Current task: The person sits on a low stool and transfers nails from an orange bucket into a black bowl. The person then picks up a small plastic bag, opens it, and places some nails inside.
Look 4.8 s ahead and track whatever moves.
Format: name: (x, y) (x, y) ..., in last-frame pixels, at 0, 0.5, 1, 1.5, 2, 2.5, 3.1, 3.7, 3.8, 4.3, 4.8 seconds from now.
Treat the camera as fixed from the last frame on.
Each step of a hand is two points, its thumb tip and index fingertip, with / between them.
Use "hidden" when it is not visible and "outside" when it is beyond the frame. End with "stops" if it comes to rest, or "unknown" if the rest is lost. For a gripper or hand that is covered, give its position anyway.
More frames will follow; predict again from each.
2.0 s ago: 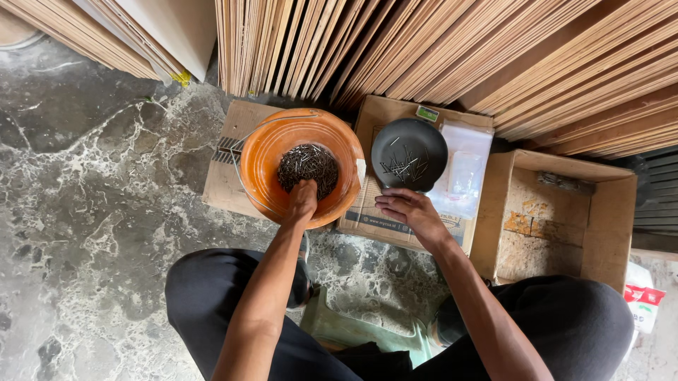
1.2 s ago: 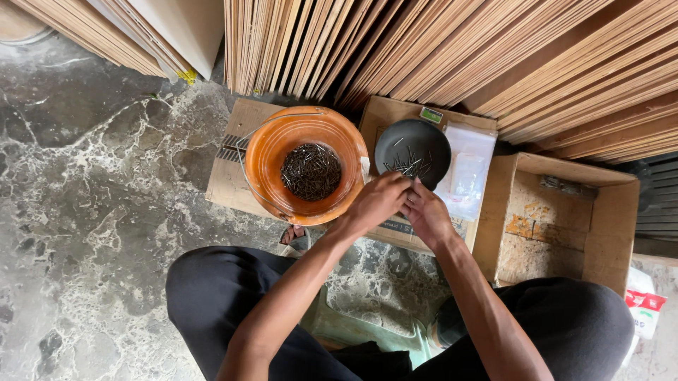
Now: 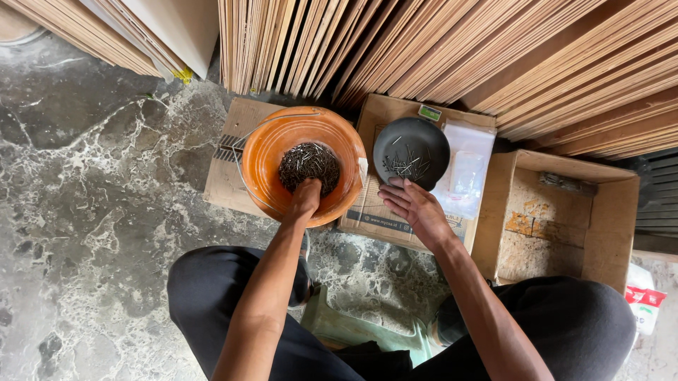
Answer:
small bunch of nails: hidden hidden (310, 165) (402, 184) hidden hidden hidden hidden hidden hidden hidden
small bunch of nails: hidden hidden hidden hidden hidden hidden (312, 170) (411, 181) hidden hidden hidden
left hand: (318, 202)/(322, 197) (318, 195)/(324, 202) (323, 184)/(325, 175) (397, 206)/(405, 198) (321, 197)/(329, 181) (322, 191)/(326, 192) (323, 190)/(325, 177) (404, 204)/(419, 194) (379, 185)/(393, 186) (313, 194)/(318, 191) (312, 199)/(319, 201)
right hand: (406, 180)/(390, 180) (405, 180)/(387, 182) (405, 181)/(387, 183) (410, 180)/(396, 180) (417, 174)/(408, 168) (398, 183)/(379, 185) (399, 183)/(379, 186) (421, 176)/(401, 174) (427, 172)/(410, 170) (435, 168)/(420, 161) (380, 202)/(370, 193)

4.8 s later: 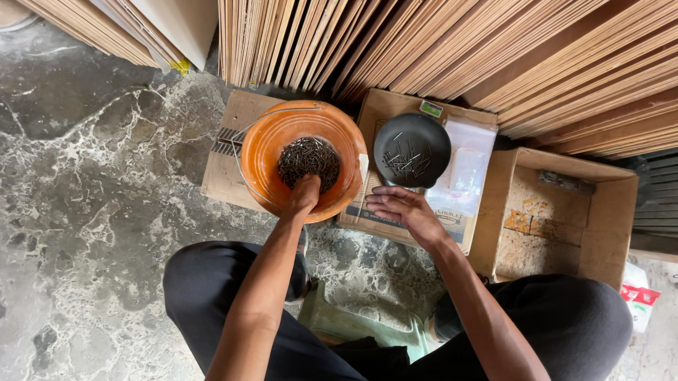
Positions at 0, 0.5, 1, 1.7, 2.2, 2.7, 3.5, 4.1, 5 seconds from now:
small bunch of nails: hidden (309, 169) (374, 158) hidden hidden hidden hidden hidden hidden
small bunch of nails: hidden hidden hidden hidden hidden (310, 172) (413, 181) hidden hidden
left hand: (312, 194)/(319, 197) (315, 183)/(324, 178) (365, 166)/(376, 154) (322, 184)/(322, 166) (315, 185)/(315, 177) (319, 186)/(320, 188) (409, 194)/(414, 192) (311, 189)/(316, 178) (319, 174)/(322, 168)
right hand: (382, 199)/(372, 189) (384, 197)/(375, 188) (403, 181)/(388, 181) (423, 175)/(417, 171) (398, 187)/(390, 182) (396, 191)/(389, 184) (418, 181)/(406, 178) (403, 189)/(395, 177) (392, 194)/(384, 187)

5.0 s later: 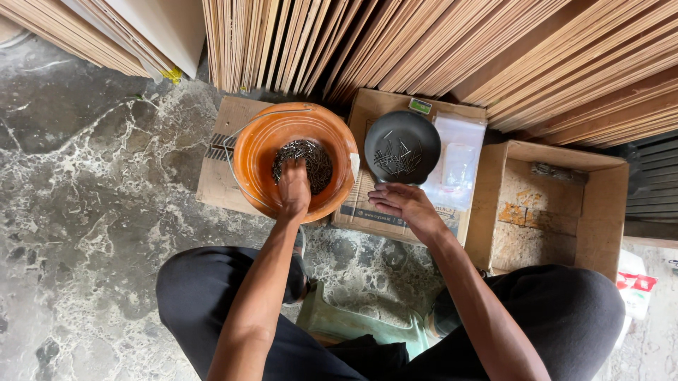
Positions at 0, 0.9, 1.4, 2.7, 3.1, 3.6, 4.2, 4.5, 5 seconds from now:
small bunch of nails: hidden hidden hidden hidden hidden hidden (301, 157) (372, 162) hidden
left hand: (312, 176)/(316, 171) (318, 183)/(318, 171) (308, 194)/(315, 192) (398, 188)/(405, 186) (333, 173)/(331, 158) (311, 190)/(318, 196) (311, 168)/(309, 158) (368, 172)/(373, 166) (349, 158)/(349, 149)
right hand: (383, 193)/(374, 186) (404, 177)/(396, 172) (390, 186)/(383, 178) (408, 178)/(396, 179) (413, 171)/(407, 169) (399, 181)/(394, 171) (400, 180)/(394, 171) (398, 176)/(388, 174) (417, 169)/(410, 164)

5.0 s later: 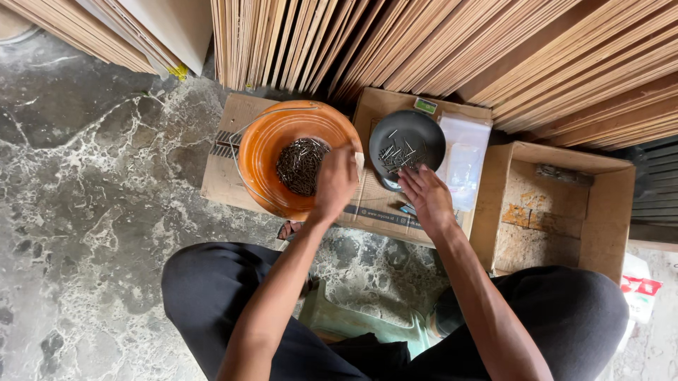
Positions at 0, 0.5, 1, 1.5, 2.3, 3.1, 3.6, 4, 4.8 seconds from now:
small bunch of nails: hidden hidden (309, 175) (342, 150) hidden hidden hidden hidden hidden
left hand: (355, 157)/(355, 147) (319, 191)/(323, 197) (314, 195)/(318, 190) (341, 158)/(347, 149) (326, 170)/(329, 165) (313, 194)/(317, 196) (308, 196)/(312, 195) (307, 195)/(312, 197) (309, 175)/(305, 161)
right hand: (423, 169)/(416, 164) (417, 169)/(405, 166) (416, 169)/(403, 169) (411, 172)/(400, 169) (422, 167)/(418, 167) (408, 177)/(401, 170) (418, 171)/(410, 167) (414, 171)/(406, 168) (410, 174)/(402, 171)

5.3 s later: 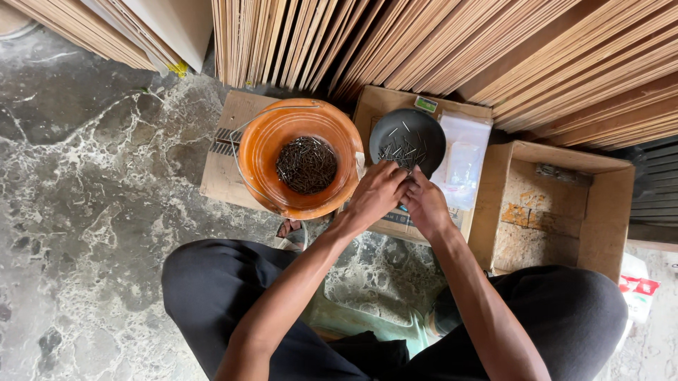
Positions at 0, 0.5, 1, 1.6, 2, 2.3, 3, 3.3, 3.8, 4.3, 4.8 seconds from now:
small bunch of nails: hidden hidden hidden hidden (303, 154) (402, 171) hidden hidden hidden hidden hidden
left hand: (403, 182)/(407, 176) (316, 189)/(320, 188) (309, 193)/(314, 197) (316, 170)/(315, 167) (312, 164)/(314, 161) (396, 179)/(400, 179) (322, 193)/(320, 184) (320, 186)/(325, 192) (314, 193)/(319, 198) (314, 194)/(317, 197) (318, 191)/(321, 178)
right hand: (415, 170)/(401, 171) (421, 164)/(411, 158) (423, 161)/(397, 168) (437, 158)/(407, 164) (426, 160)/(401, 165) (409, 168)/(392, 176) (410, 173)/(408, 160) (409, 174)/(402, 164) (408, 172)/(398, 166) stops

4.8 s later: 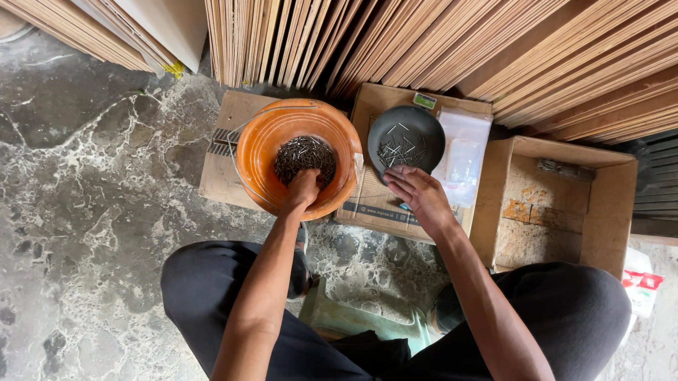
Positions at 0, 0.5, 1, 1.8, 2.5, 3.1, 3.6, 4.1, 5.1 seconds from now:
small bunch of nails: hidden (303, 158) (408, 169) hidden hidden hidden hidden hidden hidden
small bunch of nails: hidden hidden hidden hidden (307, 172) (363, 154) hidden hidden hidden
left hand: (317, 191)/(320, 177) (312, 178)/(314, 168) (396, 186)/(409, 179) (314, 194)/(320, 200) (313, 190)/(315, 183) (362, 157)/(367, 148) (394, 163)/(393, 153) (320, 188)/(323, 184) (311, 191)/(313, 194)
right hand: (404, 171)/(394, 168) (404, 172)/(394, 169) (414, 172)/(401, 172) (409, 169)/(398, 162) (408, 169)/(395, 164) (398, 174)/(387, 171) (428, 163)/(404, 163) (421, 159)/(403, 156) (418, 160)/(395, 164)

